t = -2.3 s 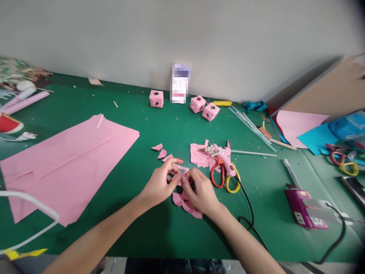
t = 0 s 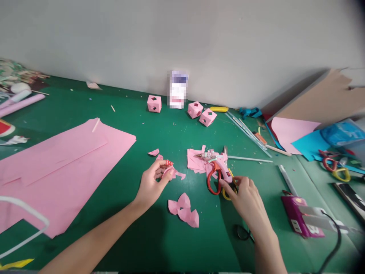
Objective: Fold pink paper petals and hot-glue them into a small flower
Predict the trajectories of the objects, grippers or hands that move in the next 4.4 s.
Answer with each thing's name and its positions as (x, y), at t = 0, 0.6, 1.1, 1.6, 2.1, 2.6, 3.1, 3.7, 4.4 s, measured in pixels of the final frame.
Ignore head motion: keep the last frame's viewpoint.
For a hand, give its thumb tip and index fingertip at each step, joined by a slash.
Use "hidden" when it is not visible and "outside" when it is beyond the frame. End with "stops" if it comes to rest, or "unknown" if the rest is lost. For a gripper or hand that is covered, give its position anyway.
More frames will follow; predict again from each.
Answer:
pink hot glue gun: (220, 161) (220, 161) (218, 160) (207, 165) stops
right hand: (222, 180)/(234, 179) (217, 167)/(224, 166) (211, 167)/(218, 172) (202, 173)/(210, 178) (200, 174)/(205, 174) (201, 174)/(206, 171) (200, 175)/(205, 173) stops

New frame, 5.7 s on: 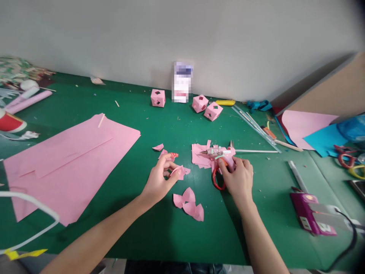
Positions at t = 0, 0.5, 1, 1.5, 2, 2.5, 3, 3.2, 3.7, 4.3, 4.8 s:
pink paper petal: (179, 172) (184, 180) (184, 182) (186, 185) (184, 177) (184, 178) (189, 183) (189, 183) (191, 180) (193, 178) (190, 173)
left hand: (181, 169)/(176, 158) (186, 176)/(183, 163) (187, 178)/(185, 166) (186, 183)/(187, 172) (185, 175)/(183, 165) (184, 176)/(184, 166) (188, 183)/(189, 173) (189, 186)/(190, 174) (189, 184)/(190, 171) (188, 181)/(191, 172) (185, 173)/(182, 163)
right hand: (221, 160)/(230, 158) (191, 179)/(187, 180) (189, 184)/(189, 183) (187, 187)/(188, 187) (192, 177)/(190, 183) (190, 179)/(190, 185) (189, 182)/(195, 189) (191, 184)/(196, 190) (195, 181)/(200, 187) (195, 177)/(200, 184) (193, 176)/(193, 181)

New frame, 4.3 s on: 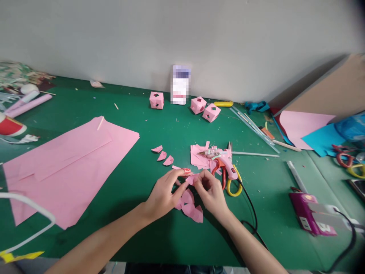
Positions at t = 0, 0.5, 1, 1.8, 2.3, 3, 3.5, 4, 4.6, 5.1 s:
pink paper petal: (191, 180) (189, 175) (186, 185) (194, 182) (187, 186) (192, 182) (192, 181) (192, 181) (190, 185) (190, 185)
pink paper petal: (178, 205) (178, 205) (178, 205) (177, 200) (181, 182) (190, 182) (191, 182) (192, 183) (190, 185) (190, 186)
left hand: (187, 183)/(190, 173) (184, 175)/(181, 164) (186, 180)/(183, 167) (179, 209)/(189, 180) (182, 186)/(187, 172) (190, 187)/(187, 169) (190, 186)/(183, 167) (191, 185)/(185, 167) (191, 191)/(187, 168) (191, 193)/(187, 166)
right hand: (194, 178)/(198, 186) (192, 178)/(191, 182) (189, 182)/(192, 190) (200, 176)/(198, 180) (191, 180)/(191, 184) (192, 177)/(195, 177) (189, 180)/(193, 173) (191, 180)/(193, 174) (189, 184)/(188, 180) (188, 184)/(186, 179)

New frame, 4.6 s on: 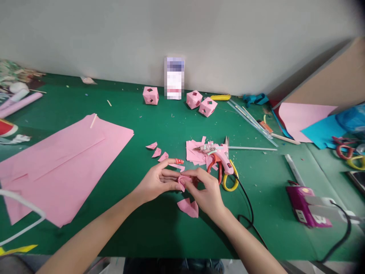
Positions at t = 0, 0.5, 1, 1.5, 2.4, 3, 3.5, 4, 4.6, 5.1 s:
pink paper petal: (184, 180) (184, 181) (174, 164) (181, 172) (178, 172) (177, 172) (181, 182) (181, 186) (174, 168) (176, 168)
pink paper petal: (182, 181) (183, 182) (173, 167) (180, 174) (177, 173) (176, 173) (180, 183) (180, 186) (174, 169) (177, 169)
pink paper petal: (184, 205) (184, 205) (184, 205) (197, 173) (180, 172) (176, 171) (183, 182) (183, 186) (174, 167) (176, 167)
pink paper petal: (181, 191) (181, 191) (181, 191) (181, 191) (181, 191) (189, 179) (184, 182) (183, 186) (172, 166) (174, 167)
pink paper petal: (193, 209) (193, 209) (193, 209) (193, 209) (193, 209) (193, 209) (193, 209) (193, 209) (191, 207) (191, 175)
left hand: (184, 187)/(181, 164) (184, 189)/(182, 162) (171, 167)/(168, 150) (178, 174)/(174, 157) (180, 177)/(175, 158) (178, 177)/(173, 160) (183, 193)/(183, 169) (185, 196)/(185, 172) (176, 168)/(169, 157) (177, 170)/(170, 158)
right hand: (183, 180)/(182, 176) (182, 180)/(179, 175) (186, 198)/(188, 190) (198, 180)/(195, 178) (186, 184)/(178, 174) (189, 175)/(190, 174) (183, 183)/(190, 177) (185, 184)/(192, 173) (198, 211)/(195, 205) (194, 181)/(187, 177)

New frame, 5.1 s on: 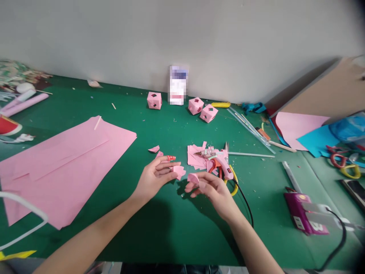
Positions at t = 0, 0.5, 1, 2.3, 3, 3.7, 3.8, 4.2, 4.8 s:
pink paper petal: (179, 171) (183, 181) (184, 190) (185, 191) (182, 184) (182, 190) (183, 191) (183, 188) (171, 161)
pink paper petal: (179, 173) (181, 181) (183, 190) (185, 191) (181, 185) (182, 191) (183, 192) (183, 188) (173, 161)
pink paper petal: (178, 170) (184, 181) (184, 190) (185, 190) (183, 184) (182, 190) (183, 191) (183, 188) (170, 161)
pink paper petal: (177, 170) (185, 181) (185, 189) (185, 189) (183, 183) (182, 189) (183, 190) (183, 187) (168, 161)
pink paper petal: (193, 179) (190, 180) (186, 189) (185, 189) (184, 182) (182, 190) (183, 190) (183, 187) (168, 161)
left hand: (179, 174)/(173, 162) (186, 187)/(183, 170) (187, 198)/(187, 177) (189, 196)/(185, 177) (179, 185)/(184, 174) (181, 191)/(183, 181) (182, 191)/(183, 180) (182, 186)/(183, 175) (167, 162)/(166, 150)
right hand: (196, 185)/(189, 181) (189, 178)/(189, 187) (185, 189)/(192, 194) (183, 190)/(188, 191) (182, 183)/(184, 185) (186, 189)/(183, 190) (186, 189)/(185, 193) (188, 185)/(187, 189) (188, 183)/(183, 177)

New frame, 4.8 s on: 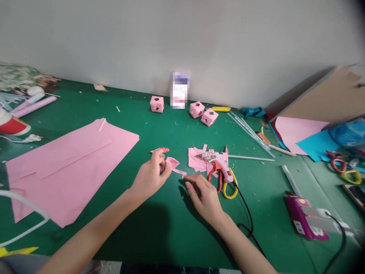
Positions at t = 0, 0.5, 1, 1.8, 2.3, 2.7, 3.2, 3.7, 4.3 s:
pink paper petal: (172, 163) (177, 145) stops
pink paper petal: (174, 163) (183, 147) stops
pink paper petal: (171, 163) (174, 145) stops
pink paper petal: (170, 162) (171, 145) stops
pink paper petal: (169, 162) (166, 146) stops
folded pink paper petal: (167, 162) (167, 162) (174, 170) (186, 182) (186, 183) (186, 182) (185, 182) (188, 184) (187, 181)
left hand: (169, 164)/(168, 152) (168, 145)/(168, 134) (171, 168)/(173, 165) (183, 200)/(196, 202) (185, 200)/(197, 201) (186, 203)/(196, 202) (186, 203)/(196, 201) (188, 211)/(198, 207) (187, 183)/(183, 166)
right hand: (189, 184)/(184, 179) (190, 185)/(184, 180) (189, 182)/(184, 179) (185, 183)/(185, 179) (187, 182)/(185, 178) (186, 185)/(189, 187) (186, 181)/(188, 186) (185, 184)/(185, 185) (187, 181)/(185, 179)

